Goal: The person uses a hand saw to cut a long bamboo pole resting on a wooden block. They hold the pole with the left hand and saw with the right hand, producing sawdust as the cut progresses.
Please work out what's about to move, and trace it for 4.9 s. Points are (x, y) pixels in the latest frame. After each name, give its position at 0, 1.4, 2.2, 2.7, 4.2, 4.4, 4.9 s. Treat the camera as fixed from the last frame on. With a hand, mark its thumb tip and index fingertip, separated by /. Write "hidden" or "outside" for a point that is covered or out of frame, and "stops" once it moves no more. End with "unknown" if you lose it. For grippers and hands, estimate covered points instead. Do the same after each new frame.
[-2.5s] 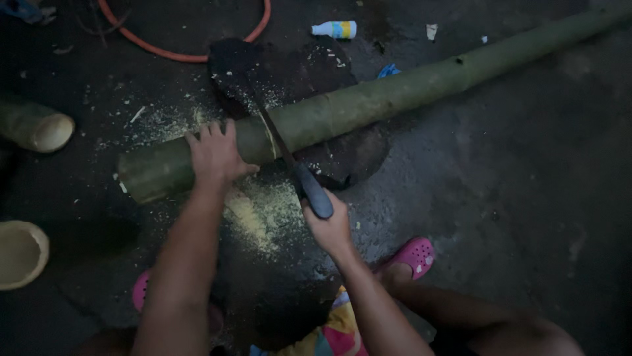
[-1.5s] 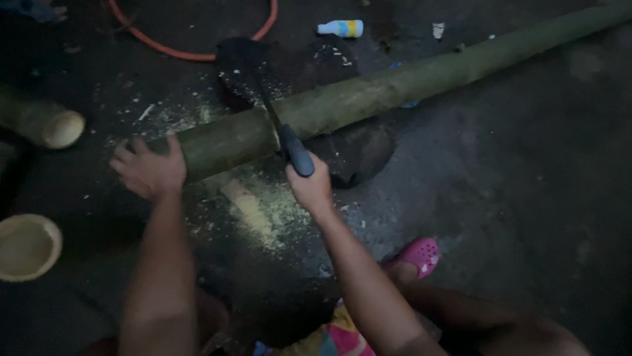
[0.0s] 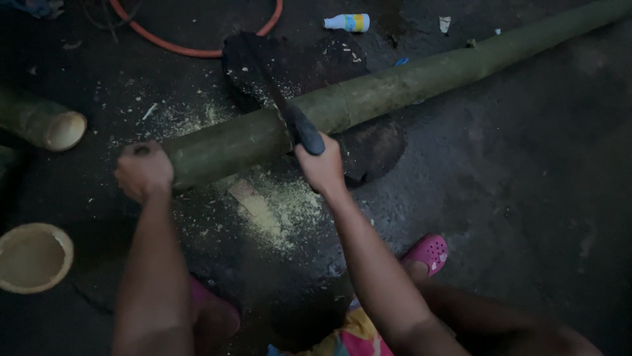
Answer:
hand saw with dark handle: (282, 102) (295, 121) (296, 148) (305, 159) (295, 128) (292, 129) (292, 114)
long green bamboo pole: (373, 95) (381, 96) (384, 103) (393, 107) (379, 97) (375, 97) (374, 96)
left hand: (153, 146)/(144, 150) (158, 144)/(141, 146) (149, 151)/(121, 161) (155, 149)/(140, 164) (148, 130)/(123, 146) (150, 135)/(134, 147) (94, 132)/(123, 137)
right hand: (301, 148)/(304, 138) (308, 172)/(314, 164) (311, 195)/(314, 184) (316, 205)/(319, 194) (304, 178)/(310, 169) (304, 175)/(310, 160) (304, 162)/(307, 154)

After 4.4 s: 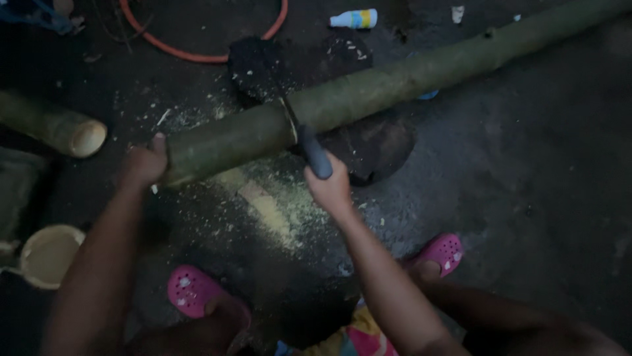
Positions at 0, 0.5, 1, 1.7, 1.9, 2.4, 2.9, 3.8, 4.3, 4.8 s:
hand saw with dark handle: (295, 123) (295, 108) (293, 117) (328, 186) (329, 187) (318, 160) (300, 111) (303, 126) (306, 117) (302, 120)
long green bamboo pole: (380, 87) (377, 85) (384, 79) (385, 86) (374, 85) (389, 87) (374, 85) (386, 85) (400, 89) (400, 89)
left hand: (163, 137)/(150, 148) (111, 135)/(138, 139) (161, 127)/(147, 145) (162, 132)/(149, 143) (160, 134)/(149, 145) (158, 124)/(150, 134) (158, 132)/(136, 142) (168, 130)/(150, 147) (180, 301)/(202, 267) (183, 188)/(161, 181)
right hand: (309, 168)/(315, 153) (309, 155)/(312, 147) (307, 165)/(314, 151) (339, 238)/(343, 227) (343, 240)/(346, 232) (329, 201)/(334, 192) (314, 157)/(320, 147) (315, 168)/(320, 156) (319, 162)/(323, 152) (314, 163)/(318, 152)

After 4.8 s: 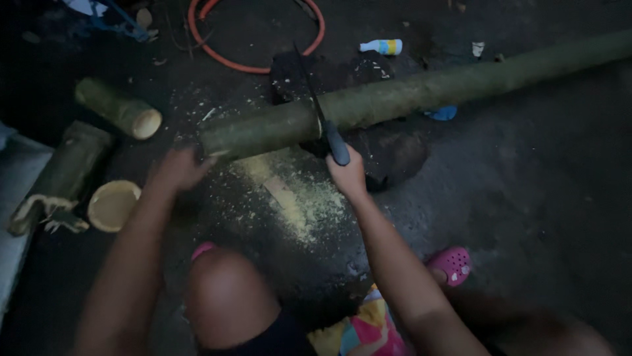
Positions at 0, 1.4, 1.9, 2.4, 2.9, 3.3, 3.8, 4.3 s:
hand saw with dark handle: (322, 115) (343, 157) (328, 101) (332, 146) (325, 103) (340, 158) (339, 154) (327, 106)
left hand: (212, 163)/(194, 157) (275, 150)/(268, 101) (280, 154)/(269, 103) (286, 159)/(267, 110) (285, 159)/(264, 115) (283, 154)/(270, 108) (290, 151)/(280, 103) (292, 150)/(277, 105)
right hand: (328, 153)/(333, 146) (354, 211)/(358, 201) (336, 143)/(340, 136) (341, 196)/(346, 188) (331, 145)/(336, 140) (347, 211)/(351, 203) (344, 200)/(348, 197) (331, 142)/(338, 132)

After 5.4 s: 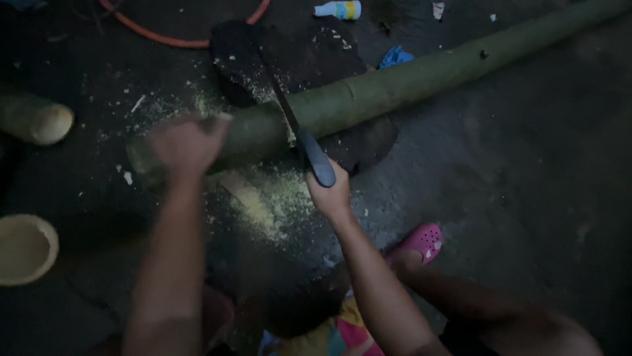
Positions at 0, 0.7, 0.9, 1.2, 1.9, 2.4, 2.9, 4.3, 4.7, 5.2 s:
hand saw with dark handle: (294, 124) (292, 131) (303, 166) (308, 174) (299, 140) (312, 177) (295, 123) (296, 129) (312, 172) (291, 124)
long green bamboo pole: (373, 94) (376, 91) (379, 94) (377, 95) (369, 96) (367, 96) (369, 94) (370, 103) (368, 105) (377, 108)
left hand: (224, 123)/(193, 132) (148, 134)/(126, 154) (150, 133)/(137, 152) (153, 136)/(136, 151) (147, 139)/(116, 151) (146, 145)/(122, 152) (144, 142)/(119, 154) (143, 139)/(133, 157) (143, 144)/(143, 160) (148, 155)/(132, 170)
right hand: (308, 171)/(311, 164) (303, 178)/(306, 172) (310, 212)/(316, 198) (324, 232)/(329, 221) (309, 191)/(314, 181) (328, 233)/(332, 222) (307, 168)/(312, 159) (311, 167)/(315, 158) (330, 226)/(333, 217) (305, 165)/(308, 161)

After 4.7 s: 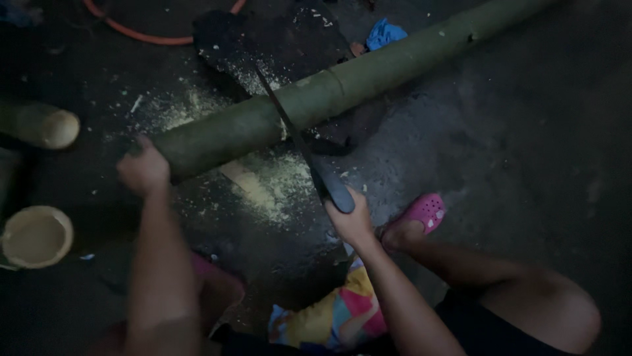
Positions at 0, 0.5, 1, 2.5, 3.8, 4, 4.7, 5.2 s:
hand saw with dark handle: (305, 150) (280, 105) (284, 106) (308, 129) (307, 142) (322, 123) (318, 119) (315, 136)
long green bamboo pole: (357, 80) (367, 83) (372, 81) (368, 80) (372, 69) (370, 73) (373, 61) (365, 65)
left hand: (143, 137)/(145, 154) (149, 148)/(136, 165) (269, 161)/(245, 104) (281, 140)/(244, 101) (141, 135)/(149, 138) (146, 149)/(147, 154) (269, 131)/(231, 83) (266, 140)/(236, 90)
right hand: (327, 201)/(330, 192) (298, 144)/(301, 140) (305, 151)/(308, 146) (324, 170)/(328, 166) (324, 197)/(328, 193) (335, 180)/(340, 180) (337, 169)/(344, 162) (333, 187)/(337, 182)

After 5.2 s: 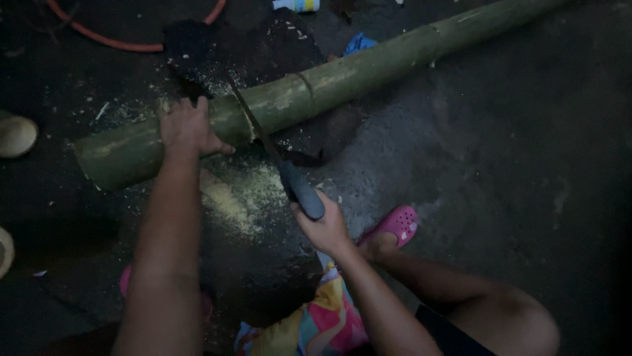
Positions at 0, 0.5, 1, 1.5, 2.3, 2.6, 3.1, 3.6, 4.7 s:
hand saw with dark handle: (275, 155) (281, 159) (271, 148) (264, 136) (275, 154) (287, 173) (255, 95) (260, 124) (255, 113)
left hand: (231, 157)/(200, 106) (234, 155)/(200, 102) (235, 155)/(200, 106) (235, 156)/(202, 108) (234, 152)/(202, 103) (233, 149)/(199, 102) (242, 156)/(210, 103) (242, 169)/(213, 115) (243, 166)/(207, 113)
right hand: (294, 207)/(298, 202) (304, 212)/(308, 208) (292, 197)/(297, 194) (286, 185)/(291, 183) (296, 205)/(299, 199) (309, 228)/(310, 222) (275, 126)/(279, 130) (278, 172)/(282, 158) (278, 145)/(280, 143)

